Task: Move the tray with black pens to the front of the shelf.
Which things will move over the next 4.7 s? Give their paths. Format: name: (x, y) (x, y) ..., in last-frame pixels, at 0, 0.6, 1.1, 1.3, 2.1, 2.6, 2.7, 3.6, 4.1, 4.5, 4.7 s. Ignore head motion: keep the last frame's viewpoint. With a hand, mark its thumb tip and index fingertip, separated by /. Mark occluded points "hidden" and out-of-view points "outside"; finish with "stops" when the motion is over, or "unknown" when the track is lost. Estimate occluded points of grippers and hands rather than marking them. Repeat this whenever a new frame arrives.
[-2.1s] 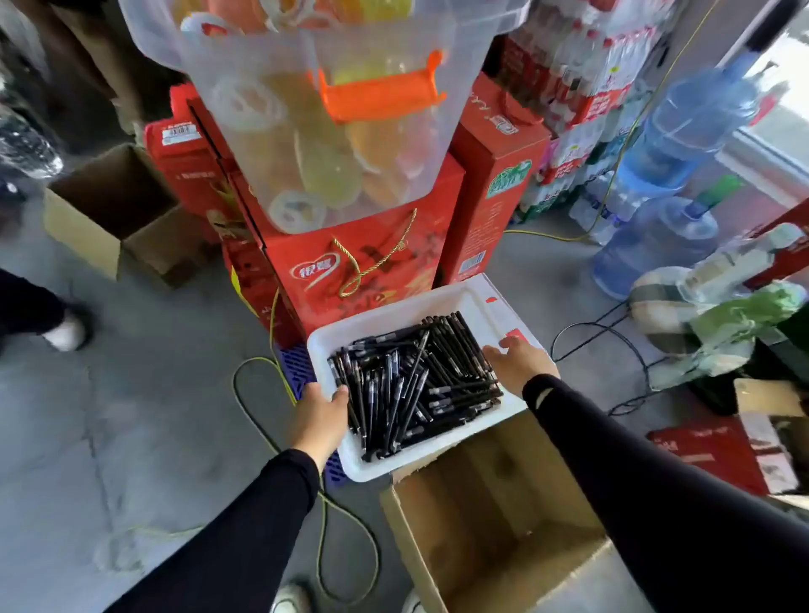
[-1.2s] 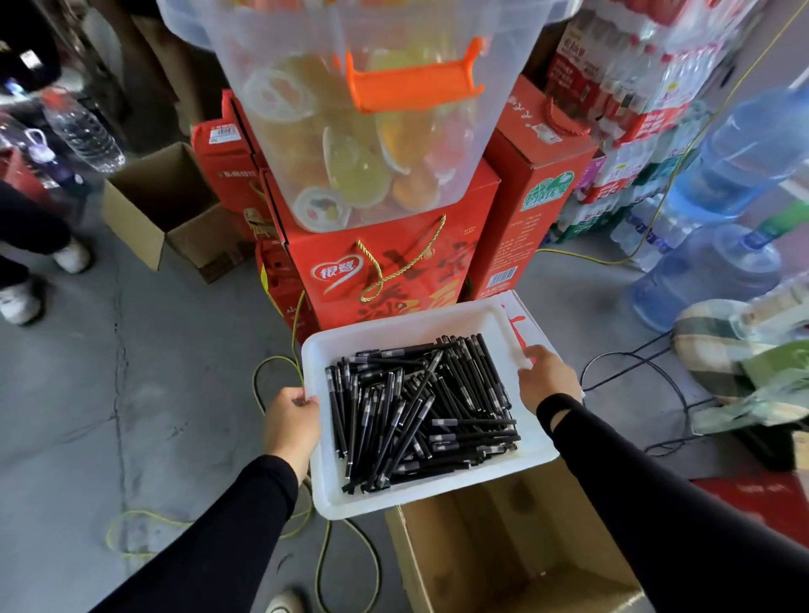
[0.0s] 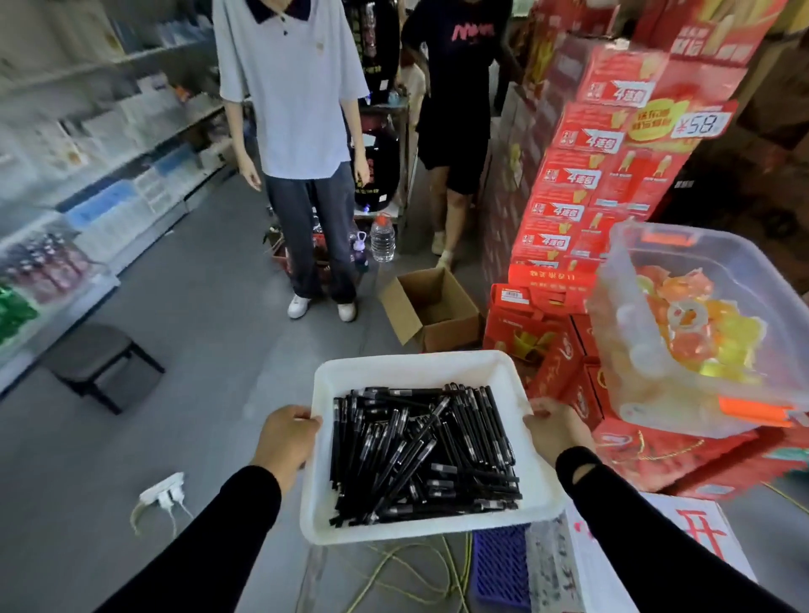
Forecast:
white plastic tray of black pens: (427, 449) (266, 344) (205, 286) (183, 269) (56, 225) outside outside outside outside outside outside
left hand: (310, 415)/(316, 417) (134, 348)/(131, 352) (85, 312)/(95, 316) (66, 299)/(66, 296) outside outside outside outside outside outside outside
right hand: (525, 415)/(522, 406) (352, 295)/(352, 291) (267, 236)/(265, 234) (240, 224)/(235, 225) (114, 183)/(110, 185) (46, 171)/(41, 171) (30, 165)/(25, 166) outside outside outside outside

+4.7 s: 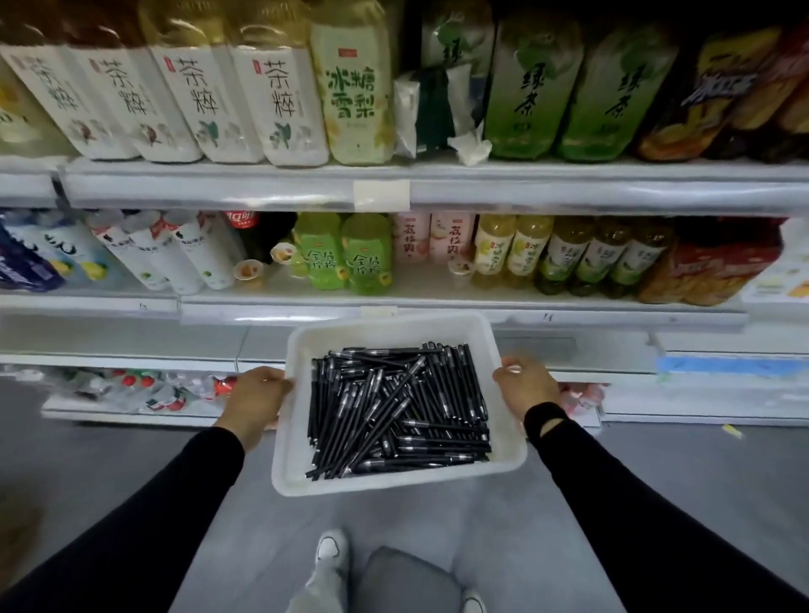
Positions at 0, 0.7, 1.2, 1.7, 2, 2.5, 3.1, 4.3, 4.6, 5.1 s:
white plastic tray of black pens: (397, 404) (403, 409) (411, 409) (411, 422) (406, 431) (407, 441) (412, 450) (410, 461) (409, 462) (406, 455)
black pen: hidden hidden hidden hidden hidden hidden (393, 450) (393, 450) (382, 446) (370, 452)
left hand: (287, 384)/(291, 384) (323, 389)/(326, 389) (340, 386)/(345, 387) (341, 395)/(346, 400) (335, 405)/(340, 410) (340, 411)/(345, 416) (344, 423)/(349, 431) (346, 432)/(347, 433) stops
right hand: (498, 370)/(499, 364) (482, 395)/(480, 388) (481, 386)/(481, 380) (484, 397)/(481, 398) (479, 402)/(478, 401) (486, 414)/(482, 414) (484, 426)/(482, 429) (412, 424)/(412, 413) (393, 437)/(376, 435) (386, 427)/(384, 424)

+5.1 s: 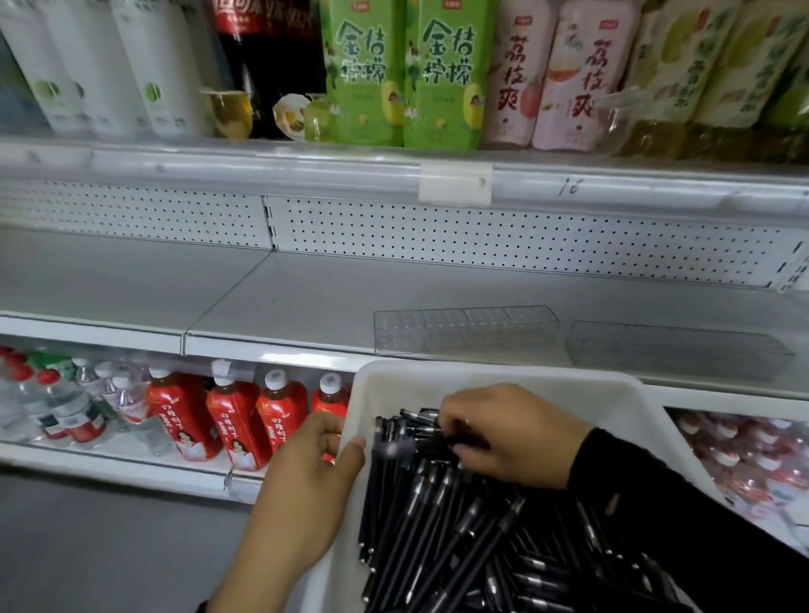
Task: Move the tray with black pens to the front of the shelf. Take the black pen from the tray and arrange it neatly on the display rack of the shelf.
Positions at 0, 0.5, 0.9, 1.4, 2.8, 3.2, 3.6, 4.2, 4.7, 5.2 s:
white plastic tray of black pens: (506, 506) (503, 480) (489, 481) (489, 487) (487, 479) (493, 481) (504, 503) (514, 508) stops
black pen: (436, 444) (401, 279) (387, 271) (382, 273) (404, 288) (400, 295) stops
black pen: hidden hidden hidden hidden hidden hidden hidden hidden (452, 412) (442, 284)
clear acrylic pen display rack: (465, 330) (465, 330) (465, 330) (465, 330) (483, 332) stops
left hand: (359, 436)/(360, 439) (359, 436)/(361, 437) (356, 438)/(360, 441) (357, 434)/(361, 437) (357, 434)/(359, 440) (357, 435)/(358, 442) (359, 420)/(364, 431) (361, 413)/(364, 429) (367, 408)/(368, 422) (370, 411)/(368, 421)
right hand: (452, 435)/(448, 426) (402, 313)/(407, 312) (381, 295)/(384, 295) (383, 297)/(384, 297) (409, 306)/(412, 301) (420, 311)/(421, 316) (431, 306)/(424, 308) (420, 384)/(426, 385) (441, 402)/(440, 403) (440, 273)/(445, 272)

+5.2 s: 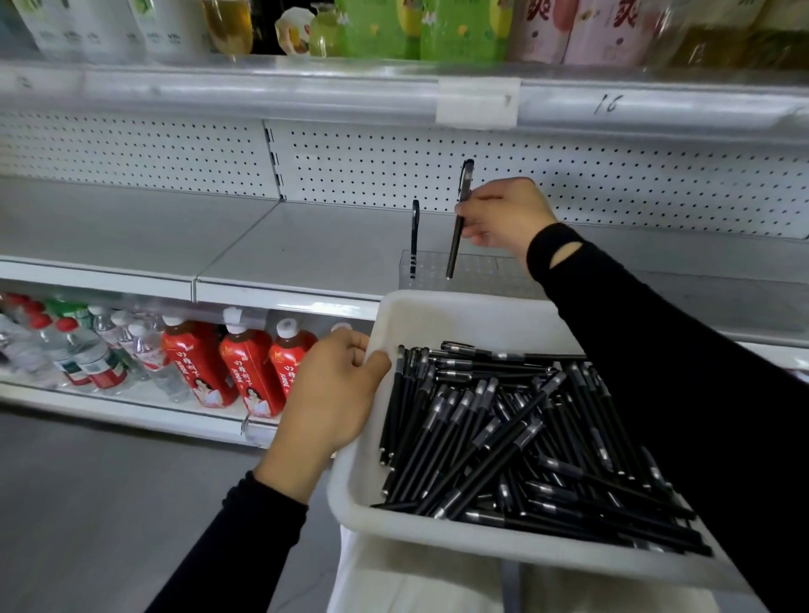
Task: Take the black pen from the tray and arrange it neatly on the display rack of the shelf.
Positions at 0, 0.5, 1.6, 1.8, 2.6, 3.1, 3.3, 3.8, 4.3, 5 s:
black pen: (459, 220) (438, 208) (426, 240) stops
black pen: hidden hidden hidden hidden (438, 384) (463, 418) (468, 380) (475, 240) (465, 206) (441, 229)
right hand: (457, 210)/(462, 208) (441, 200)/(440, 207) (432, 235)/(435, 240) (433, 237)/(435, 239) (433, 388)/(420, 381) (433, 396)/(442, 392) (444, 353)/(446, 342) (479, 226)/(500, 212) (459, 203)/(483, 188) (439, 227)/(451, 213)

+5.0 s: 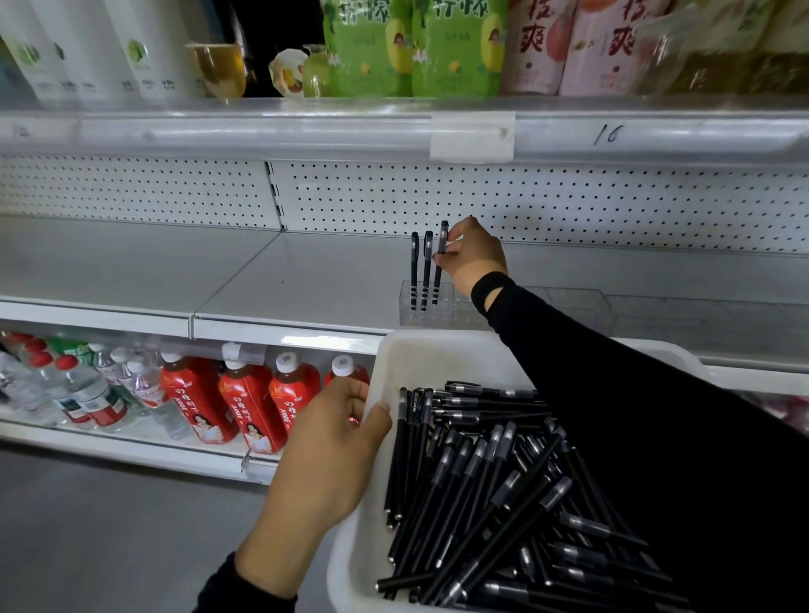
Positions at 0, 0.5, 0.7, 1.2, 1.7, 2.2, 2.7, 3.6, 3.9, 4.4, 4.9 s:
black pen: hidden hidden hidden hidden (445, 466) (428, 457) (415, 464) (449, 360) (463, 321) (492, 265) (473, 242)
left hand: (383, 400)/(383, 405) (382, 399)/(382, 406) (382, 401)/(384, 406) (385, 402)/(386, 410) (383, 401)/(385, 407) (383, 401)/(385, 406) (384, 395)/(385, 406) (400, 362)/(390, 382) (400, 362)/(388, 384) (400, 368)/(390, 392) (400, 367)/(392, 385)
right hand: (438, 258)/(450, 243) (446, 272)/(455, 251) (451, 269)/(463, 273) (453, 450)/(423, 429) (455, 468)/(431, 449) (434, 439)/(420, 427) (413, 493)/(396, 482) (447, 362)/(435, 356) (458, 330)/(442, 322) (489, 272)/(480, 265) (467, 253)/(465, 250)

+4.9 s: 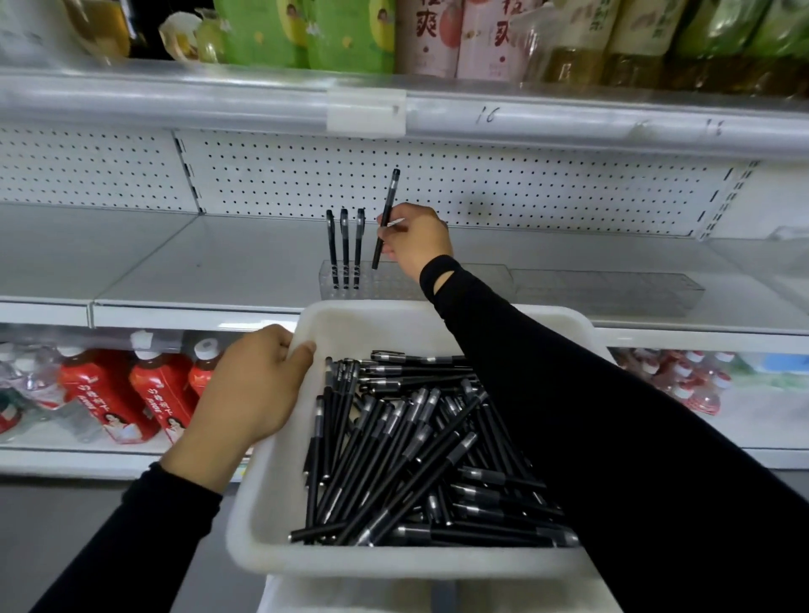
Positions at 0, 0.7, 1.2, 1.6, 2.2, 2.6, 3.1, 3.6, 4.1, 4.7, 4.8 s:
black pen: (386, 219) (370, 232) (370, 250) stops
black pen: hidden hidden hidden hidden (422, 380) (421, 376) (395, 236) (392, 217) (383, 234) (380, 250) (379, 252)
right hand: (382, 230)/(380, 227) (369, 241)/(370, 248) (370, 258)/(376, 263) (360, 256)/(376, 262) (429, 366)/(434, 360) (418, 377)/(417, 366) (390, 238)/(396, 243) (389, 218)/(389, 224) (382, 237)/(386, 245) (382, 256)/(389, 259) (388, 256)/(391, 256)

